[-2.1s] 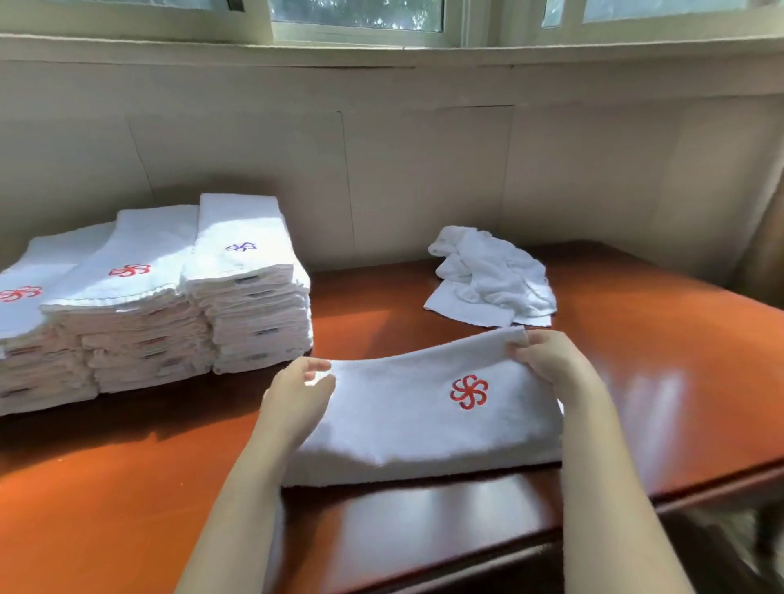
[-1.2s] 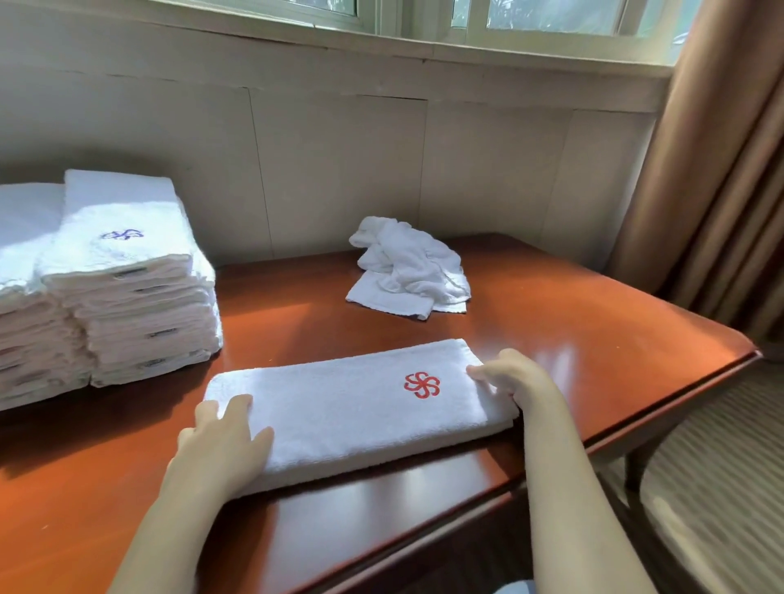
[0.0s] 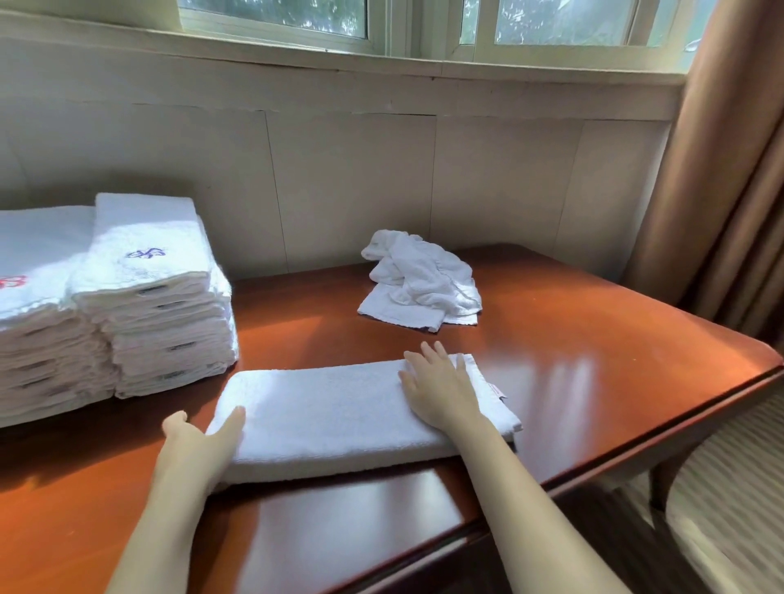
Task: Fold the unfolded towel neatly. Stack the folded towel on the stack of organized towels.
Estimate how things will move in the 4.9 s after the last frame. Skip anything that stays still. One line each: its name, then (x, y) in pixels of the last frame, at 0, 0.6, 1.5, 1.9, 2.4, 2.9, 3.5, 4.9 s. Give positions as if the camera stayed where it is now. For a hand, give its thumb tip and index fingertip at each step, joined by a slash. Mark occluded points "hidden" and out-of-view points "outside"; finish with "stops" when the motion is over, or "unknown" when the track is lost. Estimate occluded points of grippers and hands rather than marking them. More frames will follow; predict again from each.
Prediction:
white towel with red flower logo: (361, 415) (366, 446) (284, 407) outside (36, 248) (43, 249) (48, 256) (29, 247)
left hand: (242, 415)/(176, 414) (291, 431)/(254, 376) (161, 366)/(176, 310) outside outside outside outside outside
right hand: (402, 370)/(406, 353) (380, 417)/(375, 369) (283, 347)/(250, 278) outside (33, 230)/(64, 215) (70, 206)/(53, 190) (65, 222)/(74, 217) (120, 272)/(102, 254)

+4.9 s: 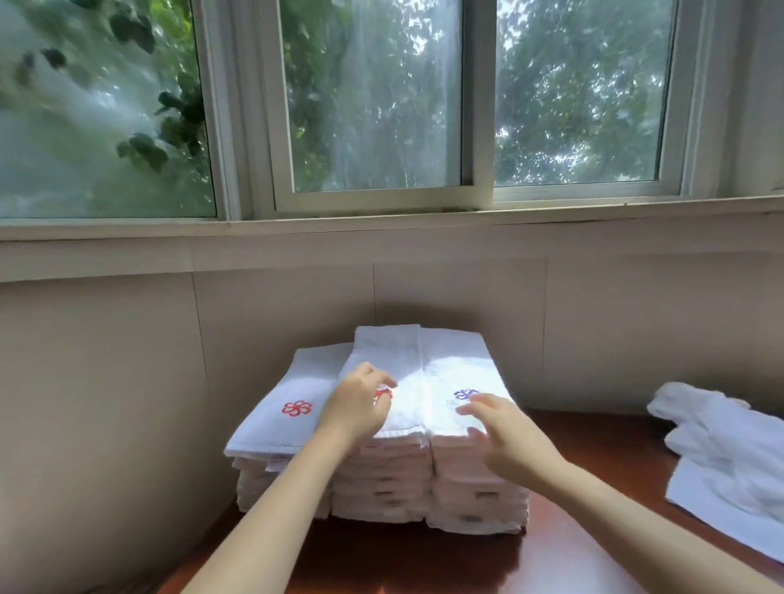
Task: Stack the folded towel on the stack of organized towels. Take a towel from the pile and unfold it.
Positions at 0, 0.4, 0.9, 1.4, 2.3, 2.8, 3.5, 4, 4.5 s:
white towel with blue flower logo: (741, 453) (741, 453) (741, 453) (741, 453) (742, 484) (728, 494) (519, 560) (465, 556) (474, 571)
left hand: (382, 388)/(394, 381) (418, 367)/(396, 353) (452, 415)/(436, 410) (653, 517)/(636, 486) (703, 551)/(689, 523) outside outside outside outside
right hand: (470, 425)/(455, 403) (424, 387)/(426, 368) (476, 442)/(466, 418) outside/(762, 564) outside outside/(781, 559) outside outside outside

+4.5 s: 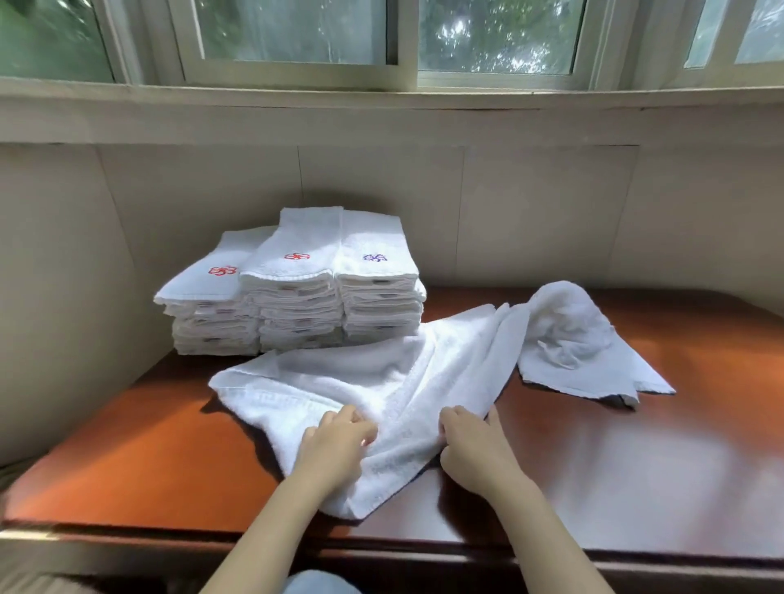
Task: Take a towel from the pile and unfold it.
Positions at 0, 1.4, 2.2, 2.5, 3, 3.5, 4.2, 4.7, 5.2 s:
white towel with blue flower logo: (382, 398) (367, 479) (388, 416) (362, 448) (365, 462) (384, 454) (397, 465) (378, 423) (378, 209)
left hand: (342, 442)/(365, 439) (291, 439)/(294, 452) (173, 322)/(185, 317) (191, 361)/(194, 363) (265, 497)/(308, 468) (265, 458)/(274, 422) (231, 484)/(251, 457) (181, 333)/(172, 325) (134, 113)/(137, 111)
right hand: (462, 441)/(448, 432) (479, 432)/(481, 445) (485, 376)/(484, 356) (432, 406)/(427, 371) (355, 422)/(351, 421) (391, 417)/(382, 407) (430, 427)/(412, 415) (441, 357)/(460, 359) (542, 120)/(540, 135)

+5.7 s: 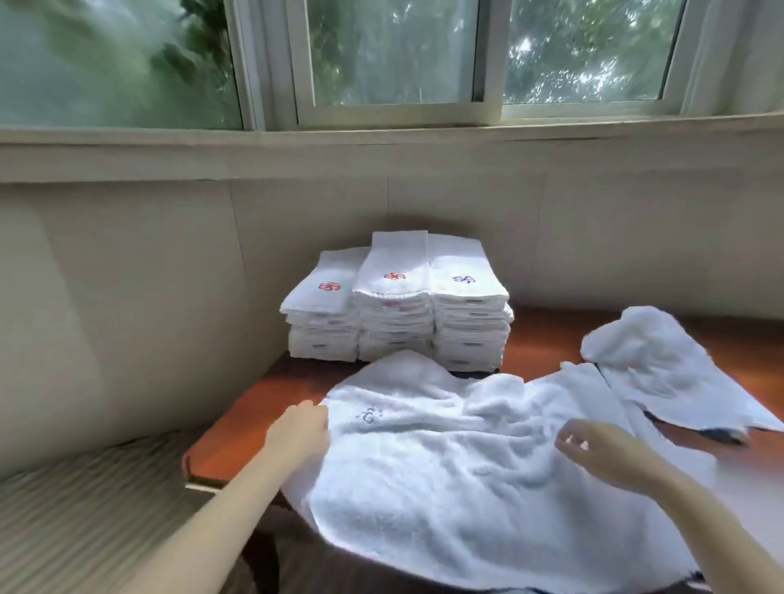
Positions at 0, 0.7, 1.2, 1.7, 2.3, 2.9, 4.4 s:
white towel with blue flower logo: (490, 472) (489, 495) (470, 467) (468, 434) (493, 457) (470, 468) (515, 455)
left hand: (322, 425)/(324, 424) (357, 396)/(365, 381) (354, 393)/(359, 386) (309, 353)/(318, 343) (280, 434)/(296, 429) (584, 423)/(580, 423) (604, 460)/(614, 454)
right hand: (558, 441)/(558, 446) (580, 440)/(574, 426) (573, 393)/(571, 401) (548, 352)/(545, 353) (559, 449)/(550, 440) (631, 479)/(629, 467) (744, 428)/(740, 448)

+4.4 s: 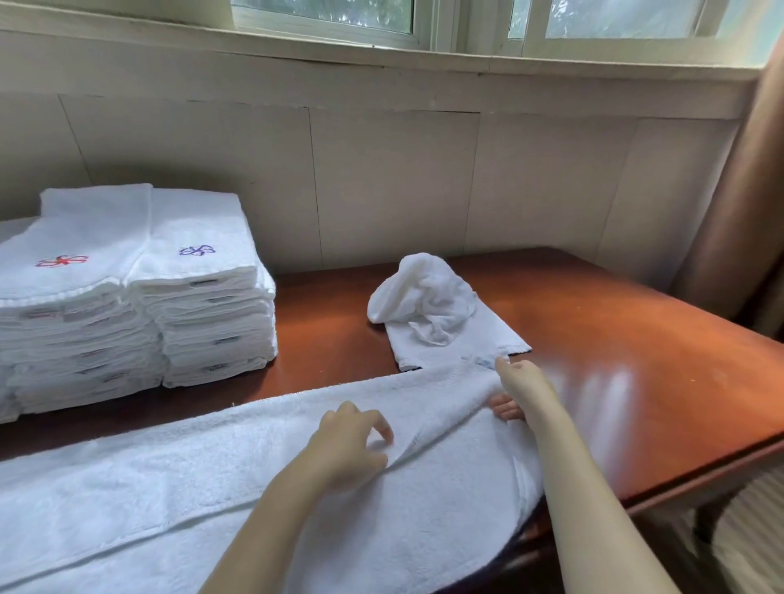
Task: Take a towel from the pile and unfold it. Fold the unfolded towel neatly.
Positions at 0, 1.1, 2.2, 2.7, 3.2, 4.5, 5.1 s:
white towel with blue flower logo: (282, 484) (309, 490) (343, 461) (272, 505) (288, 499) (277, 435) (301, 467)
left hand: (384, 448)/(395, 434) (363, 430)/(357, 402) (360, 417)/(340, 382) outside/(266, 515) outside (197, 421)/(212, 404) (320, 416)/(333, 401)
right hand: (500, 360)/(499, 377) (497, 390)/(516, 378) (424, 371)/(440, 372) (349, 434)/(352, 431) outside (338, 382)/(370, 370) (530, 425)/(520, 431)

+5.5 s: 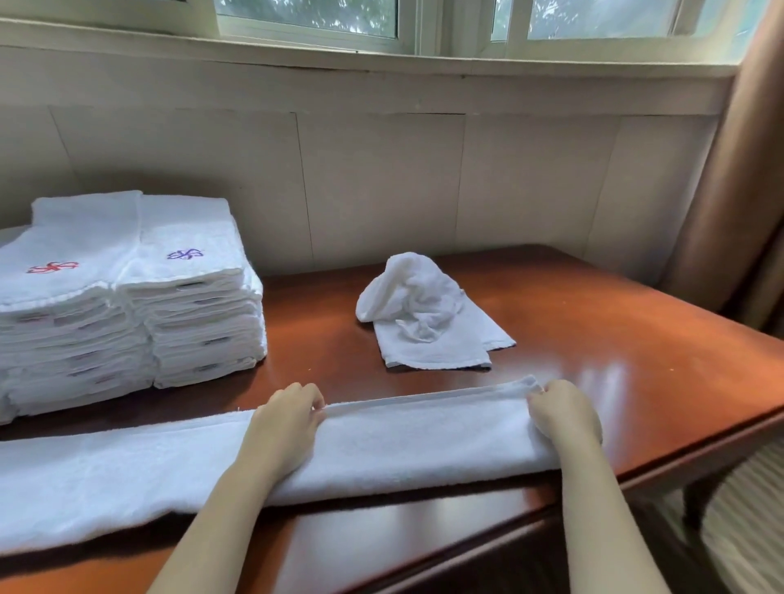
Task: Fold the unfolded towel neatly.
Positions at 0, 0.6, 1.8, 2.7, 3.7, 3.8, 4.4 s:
white towel with blue flower logo: (294, 458) (293, 452) (287, 457) (315, 446) (375, 444) (378, 442) (408, 431)
left hand: (323, 402)/(320, 399) (327, 393)/(323, 393) (225, 406)/(229, 420) outside (275, 408)/(301, 396) (270, 404)/(290, 391) (344, 404)/(338, 382)
right hand: (539, 385)/(542, 407) (420, 391)/(409, 380) (237, 450)/(279, 416) (229, 462)/(245, 416) (368, 412)/(356, 406) (381, 410)/(360, 400) (498, 380)/(502, 377)

